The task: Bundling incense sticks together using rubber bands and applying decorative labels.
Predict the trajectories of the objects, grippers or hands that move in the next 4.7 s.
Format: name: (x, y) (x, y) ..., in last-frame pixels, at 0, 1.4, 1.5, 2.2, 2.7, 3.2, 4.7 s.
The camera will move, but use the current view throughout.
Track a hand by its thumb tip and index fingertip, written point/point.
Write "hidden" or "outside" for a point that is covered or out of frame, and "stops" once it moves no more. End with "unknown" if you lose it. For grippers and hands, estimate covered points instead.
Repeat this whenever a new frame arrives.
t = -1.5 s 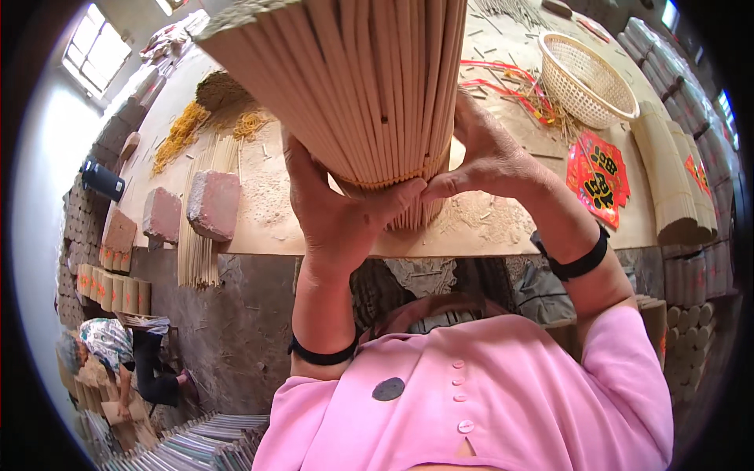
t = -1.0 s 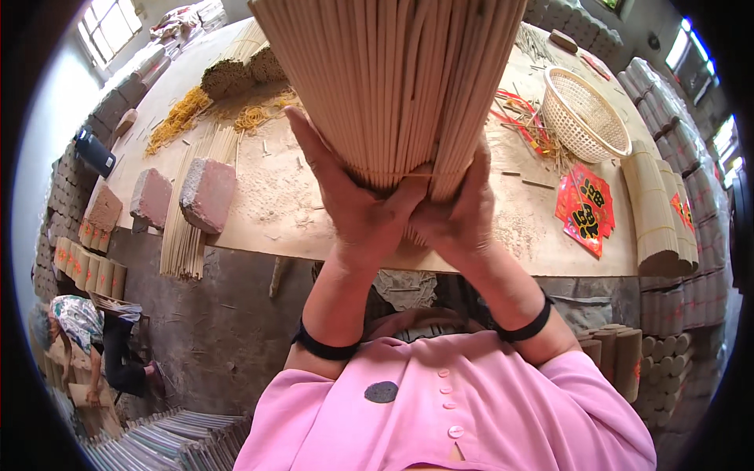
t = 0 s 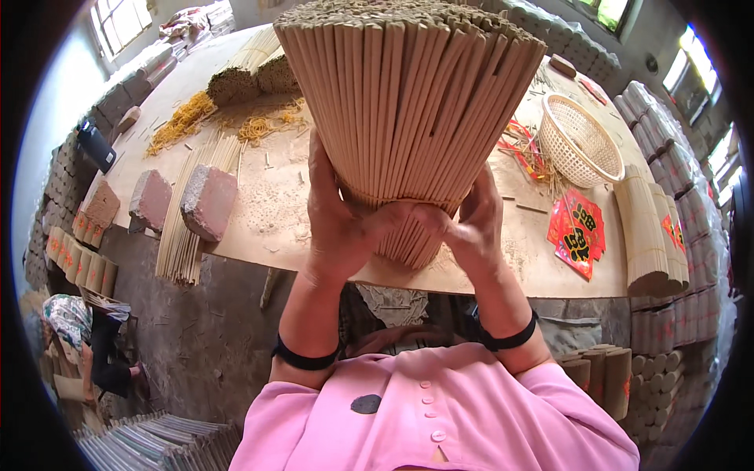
large bundle of tan incense sticks: (406, 135) (403, 125) (386, 109) (428, 138) (414, 135) (416, 149) (389, 135)
left hand: (412, 208)/(327, 128) (400, 227)/(292, 147) (393, 216)/(294, 145) (438, 180)/(317, 77) (448, 233)/(275, 106) (385, 163)/(339, 50) (296, 124)/(278, 20)
right hand: (415, 214)/(445, 146) (441, 176)/(469, 111) (447, 130)/(450, 88) (496, 80)/(432, 79) (527, 45)/(428, 45) (549, 69)/(450, 51) (489, 265)/(531, 204)

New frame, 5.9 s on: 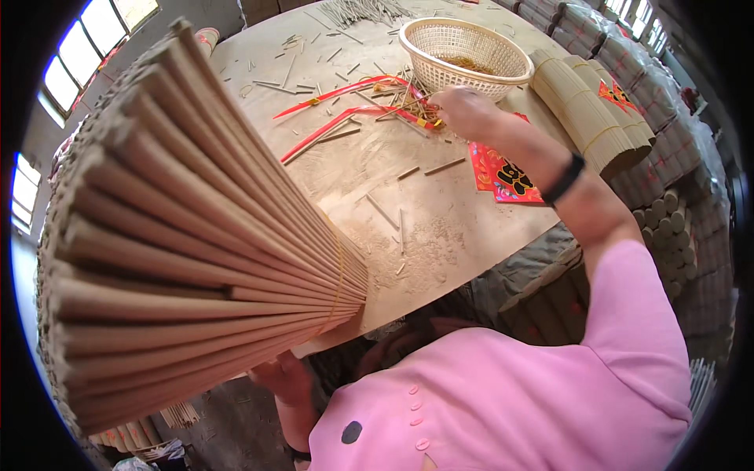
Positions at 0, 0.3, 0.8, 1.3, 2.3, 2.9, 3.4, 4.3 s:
yellow rubber band: hidden hidden hidden (419, 119) (381, 359) (364, 453) outside (235, 395)
left hand: (275, 339)/(235, 327) (287, 328)/(243, 317) (271, 322)/(229, 311) (269, 325)/(237, 313) (387, 372)/(349, 326) outside unknown
right hand: (441, 119)/(435, 106) (419, 109)/(423, 108) (423, 106)/(417, 102) (425, 118)/(419, 113) (406, 352)/(400, 341) (468, 394)/(465, 361) (353, 465)/(358, 460) unknown

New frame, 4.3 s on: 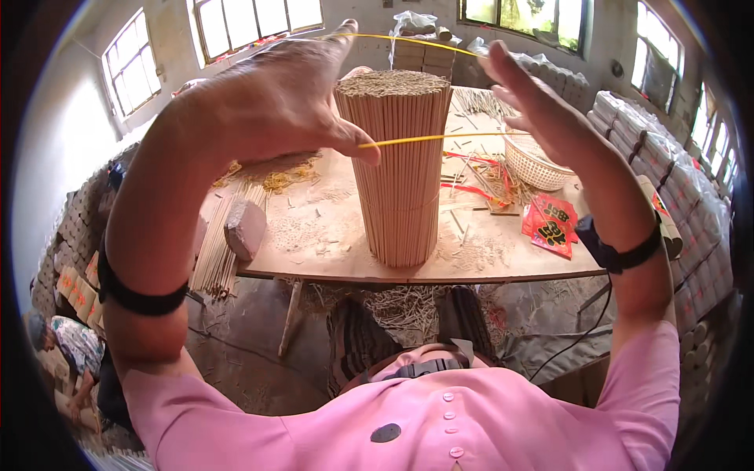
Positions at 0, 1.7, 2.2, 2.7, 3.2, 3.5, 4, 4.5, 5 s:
large bundle of tan incense sticks: (398, 171) (396, 163) (399, 189) (394, 178) (394, 132) (398, 143) (395, 156) (393, 167) (396, 147)
yellow rubber band: (424, 137) (396, 142) (395, 139) (394, 137) (393, 134) (398, 146) (394, 169) (398, 128) (392, 139)
left hand: (365, 156)/(343, 41) (322, 145)/(347, 123) (387, 202)/(357, 155) (395, 258)/(385, 218) (407, 171)/(348, 120) (377, 169)/(343, 120) (392, 228)/(341, 159) (417, 235)/(372, 191) (370, 177)/(342, 136)
right hand: (496, 53)/(491, 53) (445, 151)/(431, 120) (408, 211)/(423, 162) (404, 252)/(420, 200) (413, 180)/(413, 125) (411, 179)/(418, 111) (421, 169)/(454, 70) (459, 144)/(457, 69) (402, 174)/(414, 128)

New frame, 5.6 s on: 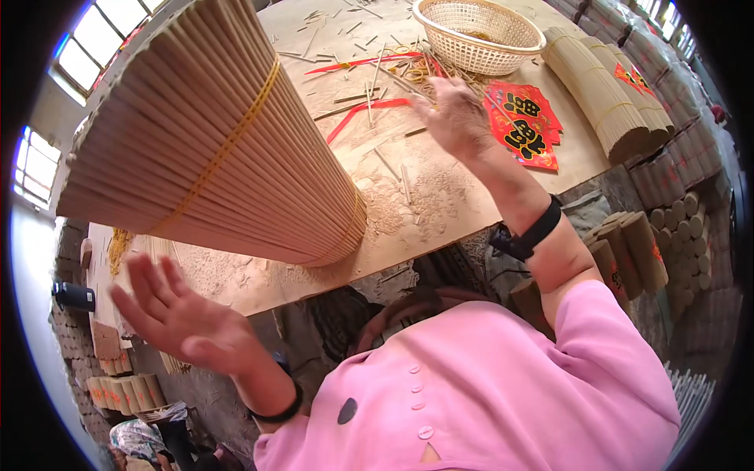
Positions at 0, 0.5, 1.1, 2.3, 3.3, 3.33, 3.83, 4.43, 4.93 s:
large bundle of tan incense sticks: (224, 159) (224, 159) (224, 159) (224, 159) (224, 159) (224, 159) (224, 159) (258, 169) (318, 226)
yellow rubber band: (226, 147) (226, 147) (226, 147) (226, 147) (226, 147) (226, 147) (226, 147) (242, 145) (340, 284)
yellow rubber band: hidden (441, 111) (370, 289) (364, 303) (194, 11) (198, 10) (294, 203) (309, 210) (287, 159)
left hand: (187, 344)/(124, 275) (321, 347)/(233, 333) (323, 323)/(324, 299) (404, 385)/(391, 373) unknown
right hand: (411, 103)/(431, 80) (441, 111)/(440, 112) (388, 332)/(383, 327) outside/(250, 368) unknown

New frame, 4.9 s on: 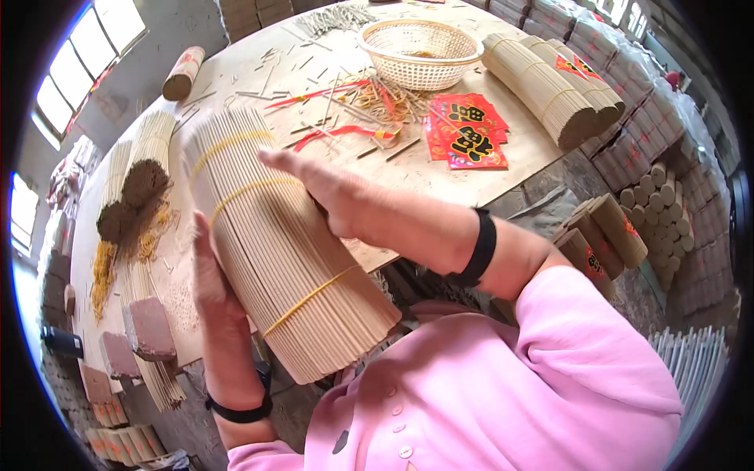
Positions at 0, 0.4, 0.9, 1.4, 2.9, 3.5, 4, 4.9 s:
large bundle of tan incense sticks: (283, 247) (284, 258) (287, 250) (287, 250) (287, 250) (287, 250) (287, 250) (301, 252)
yellow rubber band: (309, 298) (302, 296) (309, 290) (309, 290) (309, 290) (309, 290) (312, 288) (317, 284)
yellow rubber band: (250, 188) (267, 198) (256, 193) (256, 193) hidden (276, 196) (258, 202) hidden
red label with black fu character: (474, 145) (474, 145) (471, 177) (325, 147) (279, 248) (269, 270) (261, 275) (264, 211)
left hand: (192, 217)/(236, 206) (192, 287)/(215, 267) (181, 296)/(177, 276) (237, 221)/(232, 211) (279, 268)/(196, 181) (235, 220)/(231, 211) (228, 212)/(233, 212) (235, 221)/(261, 218)
right hand: (261, 155)/(264, 185) (576, 341)/(506, 296) (501, 209)/(492, 179) (388, 185)/(385, 179) (342, 218)/(334, 159) (323, 349)/(291, 240) (322, 345)/(287, 247) (307, 191)/(309, 198)

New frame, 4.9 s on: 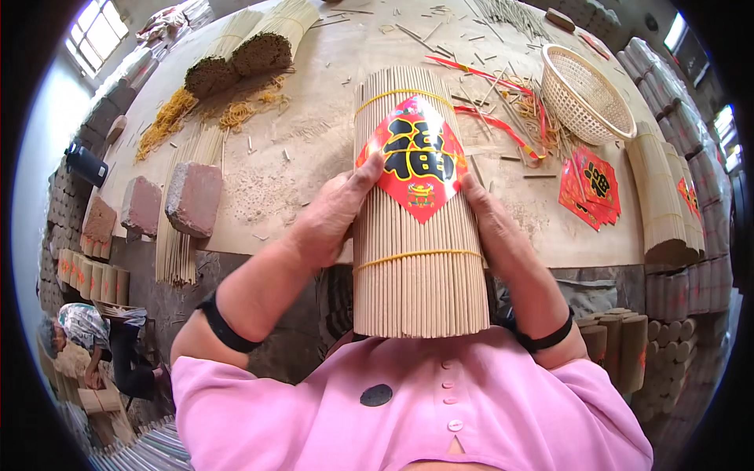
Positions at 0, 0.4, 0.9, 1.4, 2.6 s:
large bundle of tan incense sticks: (416, 212) (433, 198) (441, 114) (475, 75) (467, 69)
yellow rubber band: (418, 252) (427, 197) (437, 130) (483, 113) outside
red label with black fu character: (415, 155) (494, 142) (433, 199) (471, 198) (434, 107)
left hand: (383, 147)/(396, 157) (385, 81)/outside (400, 247)/(386, 146) (375, 54)/outside (312, 108)/(414, 54)
right hand: (471, 165)/(450, 167) (584, 182)/(509, 42) (435, 264)/(454, 164) (572, 108)/outside (605, 85)/(523, 48)

